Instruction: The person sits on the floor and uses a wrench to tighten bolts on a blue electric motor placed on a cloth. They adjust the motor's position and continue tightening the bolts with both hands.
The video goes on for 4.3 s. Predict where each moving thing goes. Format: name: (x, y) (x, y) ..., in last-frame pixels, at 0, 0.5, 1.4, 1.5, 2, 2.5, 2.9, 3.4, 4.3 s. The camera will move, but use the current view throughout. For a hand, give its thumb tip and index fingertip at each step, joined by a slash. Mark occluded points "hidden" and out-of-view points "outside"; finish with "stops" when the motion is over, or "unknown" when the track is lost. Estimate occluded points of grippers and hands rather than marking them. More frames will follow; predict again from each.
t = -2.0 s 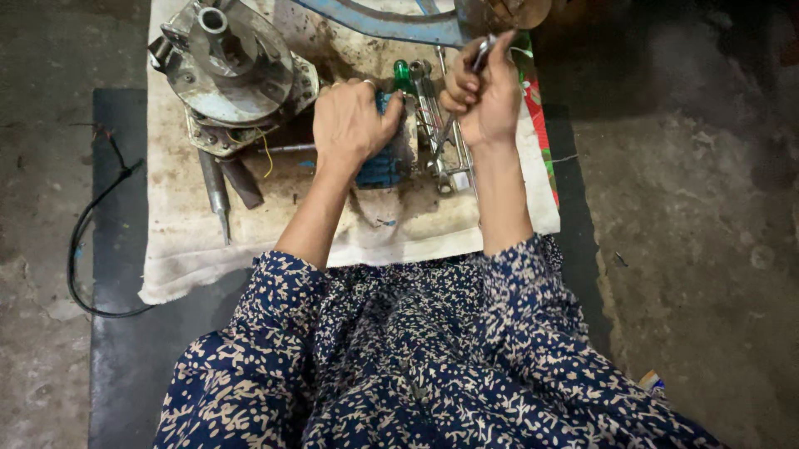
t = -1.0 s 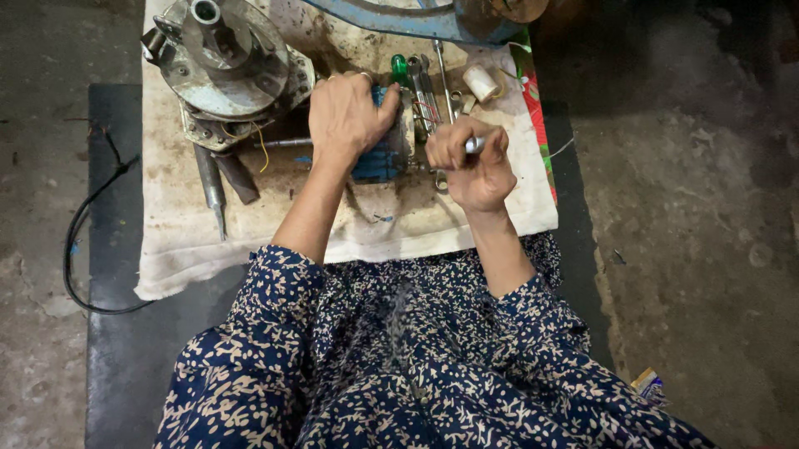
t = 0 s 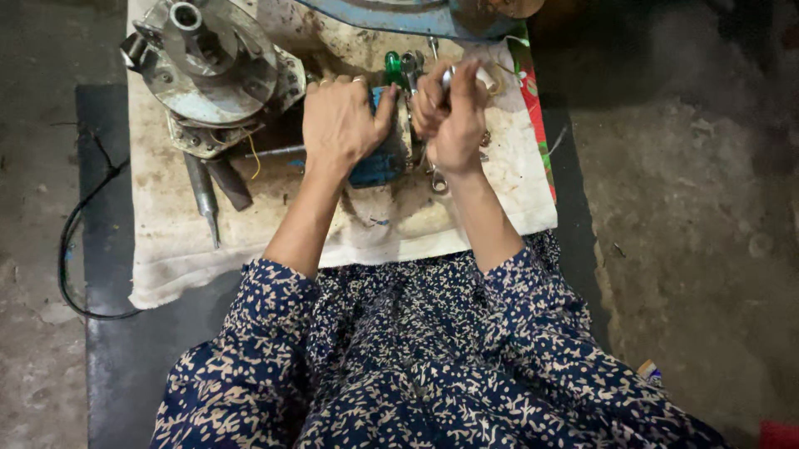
silver offset ring wrench: (432, 112) (421, 95) (427, 93) (434, 93) (462, 125) (463, 167) (460, 159) (450, 185) (460, 178)
right hand: (479, 65)/(440, 102) (439, 6)/(419, 49) (453, 5)/(430, 51) (436, 8)/(424, 56) (528, 86)/(476, 115) (536, 152)/(478, 175) (528, 141)/(473, 166) (504, 192)/(463, 204) (469, 141)/(466, 183)

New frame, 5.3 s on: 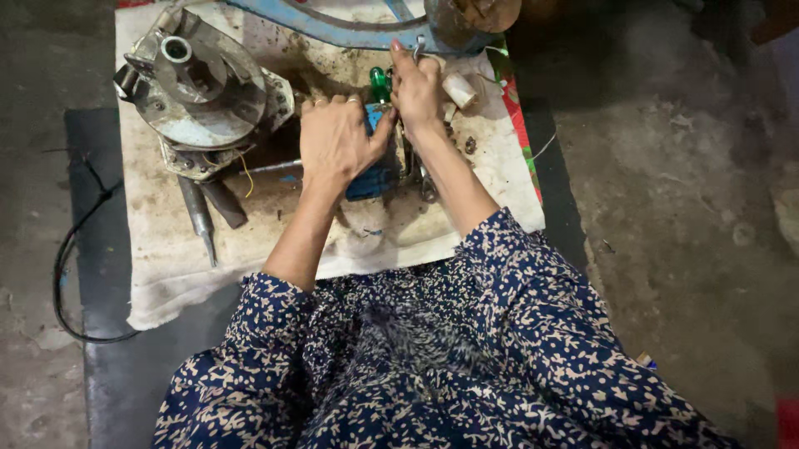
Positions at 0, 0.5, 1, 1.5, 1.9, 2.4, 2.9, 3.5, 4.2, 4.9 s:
silver offset ring wrench: (413, 105) (413, 103) (443, 102) (436, 145) (436, 173) (427, 183) (440, 178) (422, 177) (403, 110) (406, 112)
left hand: (392, 116)/(355, 119) (385, 107)/(359, 110) (380, 105)/(343, 118) (378, 104)/(344, 114) (378, 101)/(343, 110) (379, 98)/(344, 104) (377, 96)/(344, 103) (381, 100)/(344, 109) (384, 120)/(363, 108) (382, 114)/(360, 111)
right hand: (396, 44)/(402, 80) (411, 40)/(403, 67) (478, 34)/(448, 69) (486, 113)/(444, 139) (489, 159)/(444, 182) (485, 176)/(442, 197) (483, 163)/(453, 191) (454, 157)/(433, 184) (406, 23)/(401, 74) (419, 24)/(400, 55)

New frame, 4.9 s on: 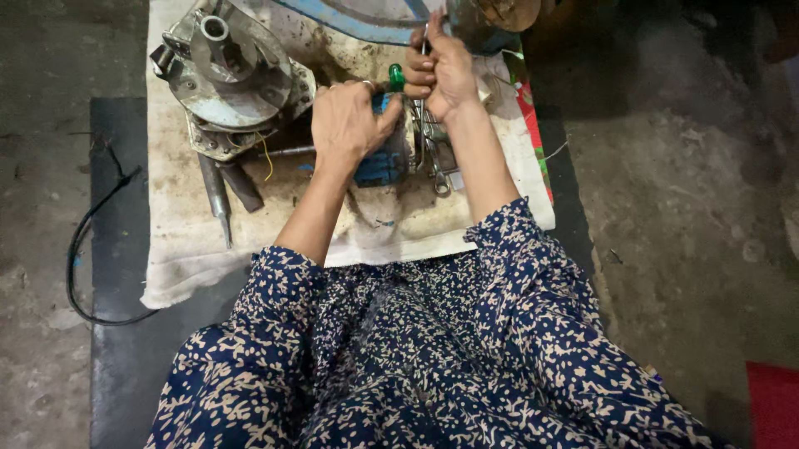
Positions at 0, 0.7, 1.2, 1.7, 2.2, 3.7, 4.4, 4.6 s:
silver offset ring wrench: (423, 100) (469, 153) (457, 183) (444, 156) (422, 93) (426, 103) (439, 105) (452, 107)
left hand: (400, 100)/(379, 97) (395, 87)/(364, 93) (394, 86)/(363, 95) (397, 90)/(370, 98) (402, 115)/(383, 97) (402, 98)/(379, 101) stops
right hand: (441, 13)/(420, 43) (554, 130)/(492, 159) (527, 175)/(472, 196) (483, 130)/(454, 166) (439, 15)/(427, 70) (447, 15)/(424, 50) (449, 35)/(435, 66) (489, 47)/(461, 69)

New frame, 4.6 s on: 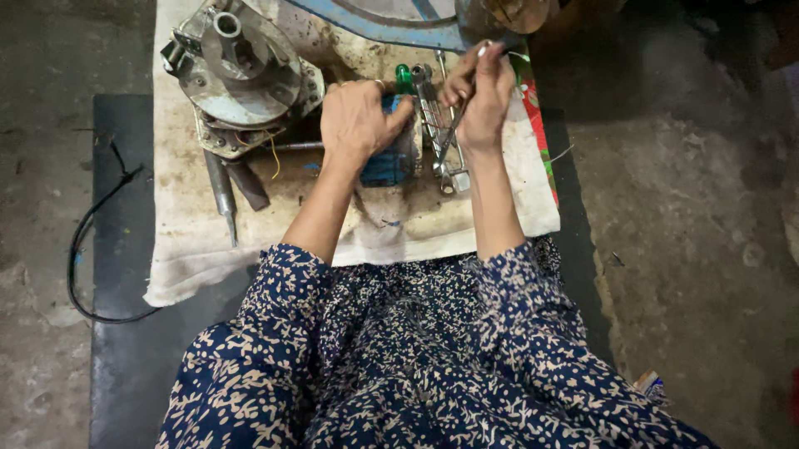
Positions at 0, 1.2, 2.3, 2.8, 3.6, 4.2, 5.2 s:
silver offset ring wrench: (461, 110) (483, 158) (457, 177) (459, 136) (427, 129) (426, 121) (480, 135)
left hand: (412, 100)/(382, 105) (408, 92)/(373, 96) (410, 93)/(376, 98) (410, 96)/(386, 99) (410, 128)/(396, 107) (407, 108)/(390, 96) (407, 97)/(379, 94)
right hand: (499, 51)/(470, 72) (559, 154)/(493, 159) (513, 174)/(464, 186) (487, 87)/(459, 117) (444, 53)/(430, 77) (433, 66)/(424, 77) (523, 107)/(489, 115)

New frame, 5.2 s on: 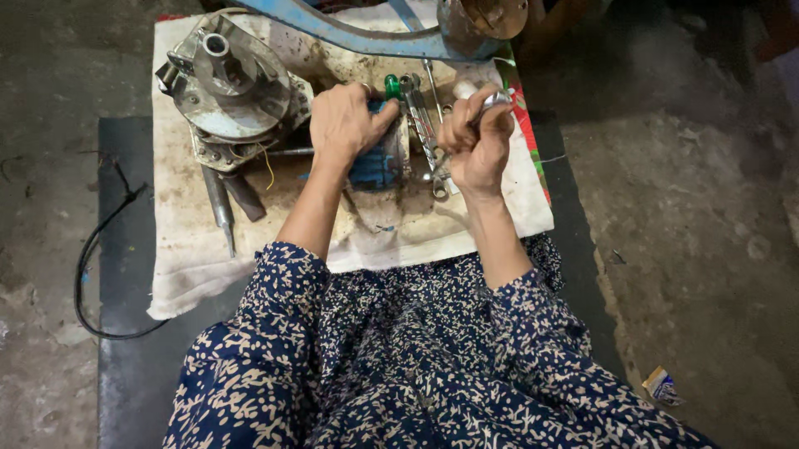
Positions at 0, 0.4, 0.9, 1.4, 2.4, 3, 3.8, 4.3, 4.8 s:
silver offset ring wrench: (464, 135) (445, 133) (442, 147) (442, 168) (427, 134) (417, 115) (423, 120) (459, 116) (447, 144)
right hand: (503, 105)/(472, 115) (467, 115)/(446, 125) (483, 138)/(444, 149) (498, 153)/(455, 182) (466, 87)/(440, 134) (435, 35)/(419, 73) (431, 63)/(424, 77) (468, 58)/(456, 77) (489, 123)/(449, 137)

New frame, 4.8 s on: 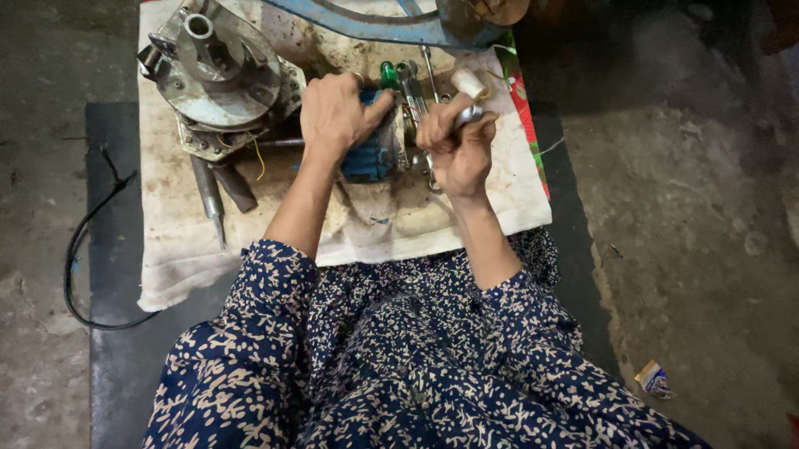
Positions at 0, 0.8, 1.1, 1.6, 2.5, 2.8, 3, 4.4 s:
silver offset ring wrench: (444, 137) (436, 143) (428, 152) (417, 104) (425, 99) (440, 98) (455, 112) (426, 173)
right hand: (489, 117)/(447, 130) (475, 131)/(439, 149) (482, 148)/(433, 159) (442, 54)/(423, 95) (446, 28)/(431, 75) (484, 38)/(449, 82) (506, 69)/(463, 103) (460, 194)/(432, 193)

